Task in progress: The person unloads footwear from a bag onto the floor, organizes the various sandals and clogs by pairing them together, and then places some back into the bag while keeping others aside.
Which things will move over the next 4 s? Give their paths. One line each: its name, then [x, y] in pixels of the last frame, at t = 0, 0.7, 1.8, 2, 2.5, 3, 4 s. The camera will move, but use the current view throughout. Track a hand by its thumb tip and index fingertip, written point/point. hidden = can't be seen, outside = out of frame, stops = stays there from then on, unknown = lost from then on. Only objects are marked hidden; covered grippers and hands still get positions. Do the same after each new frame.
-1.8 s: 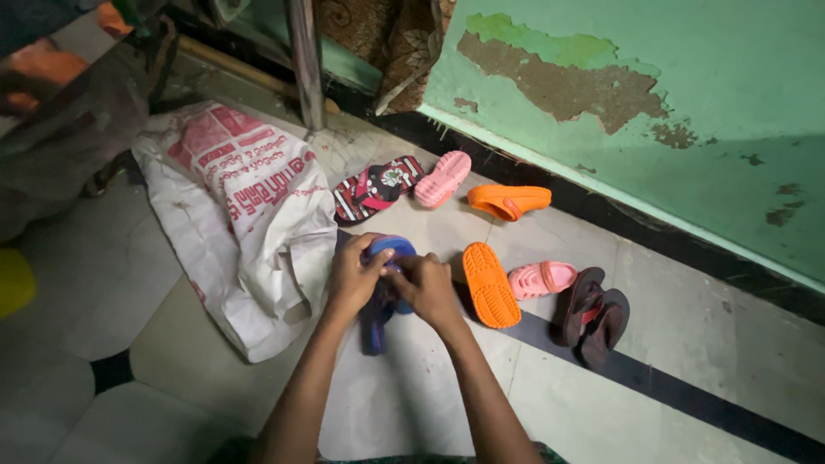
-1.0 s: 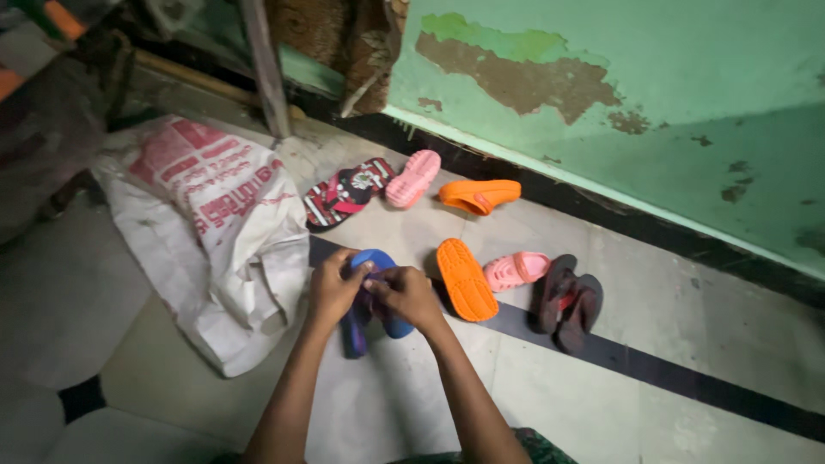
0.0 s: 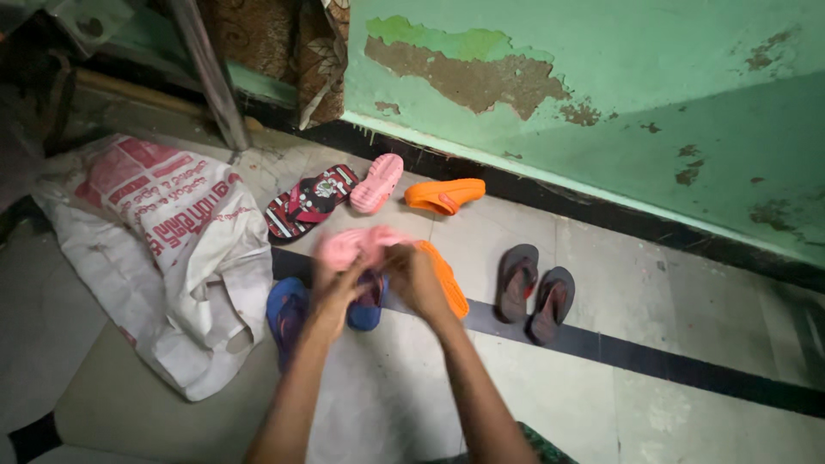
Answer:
orange clog: [442, 280] [391, 242] [376, 243] [398, 250] [399, 243] [408, 252] [399, 246]
orange clog: [445, 195] [445, 195] [465, 236] [436, 258] [438, 243] stops
pink clog: [365, 246] [312, 236] stops
left hand: [359, 261]/[344, 244] [336, 241]/[354, 234] [374, 258]/[354, 232] [406, 264]/[375, 232] [396, 259]/[371, 238] [362, 221]/[348, 196] [378, 280]/[395, 238]
right hand: [393, 273]/[381, 259] [397, 273]/[394, 269] [488, 235]/[479, 225] [456, 263]/[445, 250] [453, 277]/[459, 254] [450, 258]/[464, 234] [412, 301]/[406, 271]

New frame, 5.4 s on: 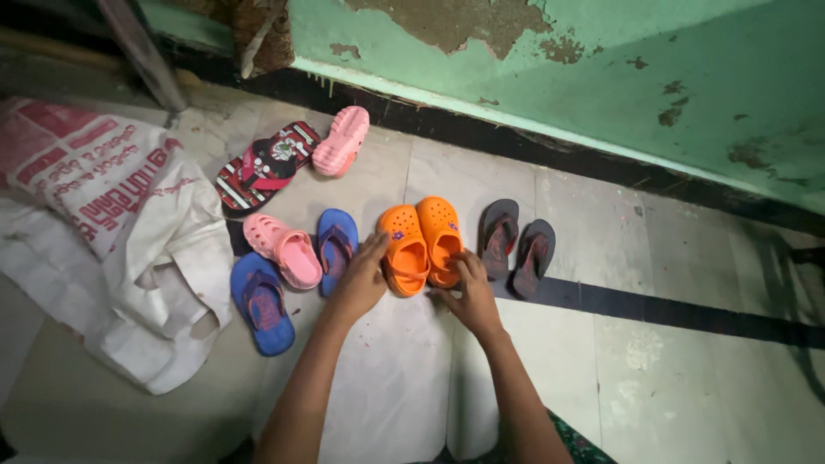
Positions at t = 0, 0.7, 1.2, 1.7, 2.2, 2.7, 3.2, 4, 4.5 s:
white bag with red print: [113, 235] [113, 235] [173, 270] [160, 290] [125, 327] [81, 323] [152, 299] [74, 312] [110, 313]
blue flip-flop: [336, 250] [336, 250] [336, 250] [336, 250] [336, 250] [336, 250] [339, 274] [341, 305] [373, 268]
orange clog: [404, 250] [403, 264] [337, 236] [327, 314] [258, 345] [229, 419] [213, 382] [184, 316] [184, 316]
orange clog: [441, 240] [446, 246] [359, 221] [381, 236] [346, 253] [297, 392] hidden hidden hidden
left hand: [375, 272]/[386, 231] [298, 254]/[307, 216] [247, 337]/[207, 296] [155, 279]/[167, 279] [135, 277]/[141, 263] [168, 303]/[198, 276] [359, 292]/[357, 269] outside [130, 224]/[126, 204]
right hand: [435, 290]/[450, 261] [424, 302]/[428, 279] [378, 297]/[382, 270] [425, 294]/[384, 256] [387, 363]/[360, 273] [334, 451]/[304, 392] [349, 291]/[349, 268] [348, 252]/[336, 245] [377, 288]/[372, 273]

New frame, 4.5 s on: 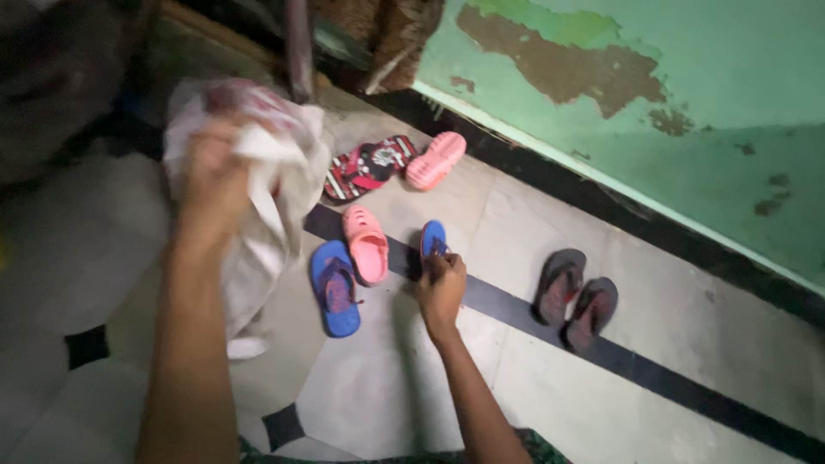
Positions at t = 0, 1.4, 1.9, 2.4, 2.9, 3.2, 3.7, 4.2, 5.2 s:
white bag with red print: [251, 200] [280, 206] [279, 188] [280, 191] [289, 195] [277, 210] [281, 205] [288, 207] [237, 220]
blue flip-flop: [434, 251] [441, 280] [321, 271] [321, 258] [321, 258] [321, 258] hidden hidden hidden
blue flip-flop: [335, 287] [425, 283] [316, 274] [343, 253] [343, 253] [343, 253] [343, 253] [343, 253] hidden
pink clog: [365, 245] [365, 245] [365, 245] [365, 245] [413, 216] [433, 214] [317, 259] [327, 242] [327, 242]
pink clog: [436, 160] [436, 160] [436, 160] [436, 160] [436, 160] [436, 160] [436, 160] [436, 160] [388, 276]
left hand: [268, 136]/[271, 119] [316, 173]/[333, 189] [324, 221]/[308, 259] [278, 149]/[299, 201] [297, 163]/[314, 203] [301, 154]/[309, 186] [289, 158]/[316, 200] [299, 183]/[346, 204] [311, 202]/[320, 225]
right hand: [425, 273]/[425, 258] [438, 274]/[430, 270] [331, 232]/[329, 223] [416, 216]/[414, 204] [416, 249]/[419, 233] [449, 257]/[450, 241] [358, 289]/[347, 255] [418, 255]/[397, 241] [446, 263]/[441, 254]

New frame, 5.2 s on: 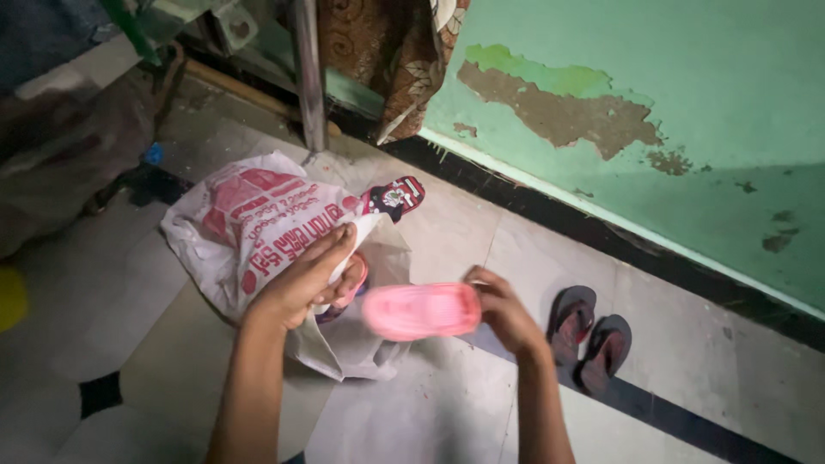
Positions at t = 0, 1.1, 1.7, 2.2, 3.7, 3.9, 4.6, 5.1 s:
white bag with red print: [284, 251] [306, 232] [313, 245] [342, 257] [431, 261] [458, 263] [439, 244] [636, 217]
pink clog: [421, 311] [316, 294] [316, 294] [316, 294] [316, 294] [316, 294] hidden hidden
red and black patterned flip-flop: [391, 198] [464, 212] hidden hidden [388, 255] [388, 255] hidden hidden
left hand: [351, 235]/[358, 258] [292, 210]/[302, 229] [459, 291]/[441, 297] [449, 299]/[445, 271] [305, 218]/[296, 197] [249, 160]/[254, 140] [415, 258]/[427, 195] [454, 302]/[454, 233]
right hand: [475, 299]/[470, 290] [447, 230]/[454, 209] [388, 293]/[393, 282] [409, 307]/[406, 289] [550, 234]/[541, 175] [643, 202]/[667, 164] [441, 225]/[466, 213] [591, 218]/[642, 177]

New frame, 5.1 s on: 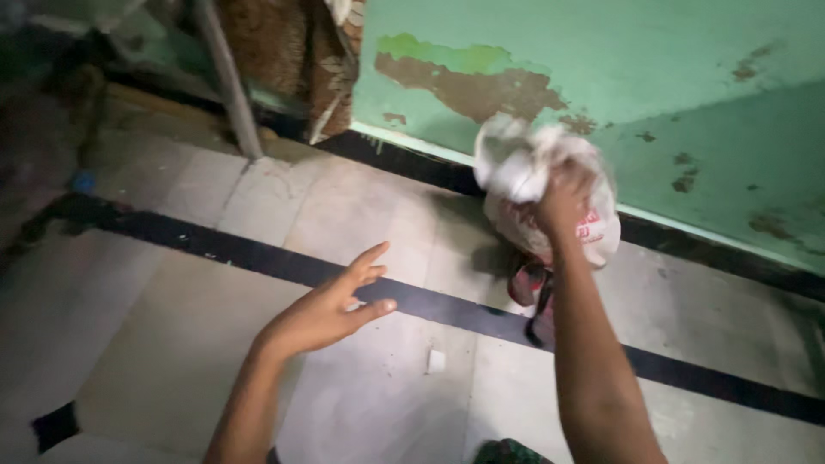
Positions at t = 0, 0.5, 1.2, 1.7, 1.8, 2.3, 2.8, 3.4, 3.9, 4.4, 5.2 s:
white bag with red print: [548, 200] [557, 115] [475, 156] stops
dark grey flip-flop with red trim: [526, 282] [526, 282] [526, 282] [523, 249] [568, 219] [410, 199] [381, 190] [332, 172] [362, 196] [388, 176] [398, 166]
dark grey flip-flop with red trim: [543, 322] [543, 322] [535, 284] [536, 277] [569, 269] [431, 263] [423, 254] [449, 261] [484, 299] [447, 299] [429, 293]
left hand: [392, 308]/[384, 245] [375, 280]/[370, 222] [377, 278]/[373, 227] [376, 287]/[376, 234] [373, 281]/[369, 231] [381, 229]/[373, 214] [381, 227]/[385, 229] [351, 221]/[333, 206] [369, 251]/[371, 227] [386, 251]/[367, 197] [390, 236]/[372, 242]
right hand: [525, 208]/[558, 163] [563, 131]/[583, 97] [519, 251]/[536, 255] [515, 282]/[528, 266] [539, 272]/[555, 255] [410, 270]/[397, 261] [401, 267]/[391, 261] [445, 268]/[435, 253] [444, 244]/[429, 235] [427, 257]/[414, 252] [413, 258]/[404, 240]

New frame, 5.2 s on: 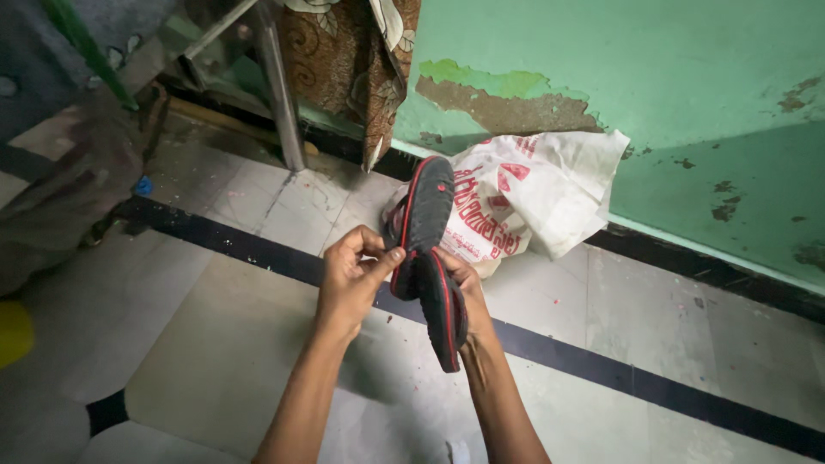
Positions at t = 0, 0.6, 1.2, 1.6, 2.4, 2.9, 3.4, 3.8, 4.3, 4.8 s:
dark grey flip-flop with red trim: [420, 224] [389, 232] [381, 242] [378, 240] [364, 250] [373, 282] [356, 293] [182, 418] hidden hidden
dark grey flip-flop with red trim: [441, 309] [403, 316] [405, 319] [400, 320] [424, 328] [448, 312] [487, 325] [376, 376] outside hidden
left hand: [404, 253]/[385, 258] [381, 247]/[357, 240] [366, 237]/[354, 223] [366, 233]/[351, 226] [352, 248]/[347, 203] [358, 253]/[355, 216] [325, 255]/[335, 214] [181, 405]/[138, 297] unknown
right hand: [426, 274]/[417, 255] [392, 285]/[398, 257] [396, 293]/[393, 261] [404, 300]/[406, 257] [430, 312]/[403, 261] [416, 283]/[421, 275] [435, 280]/[424, 274] [350, 347]/[328, 347] outside unknown

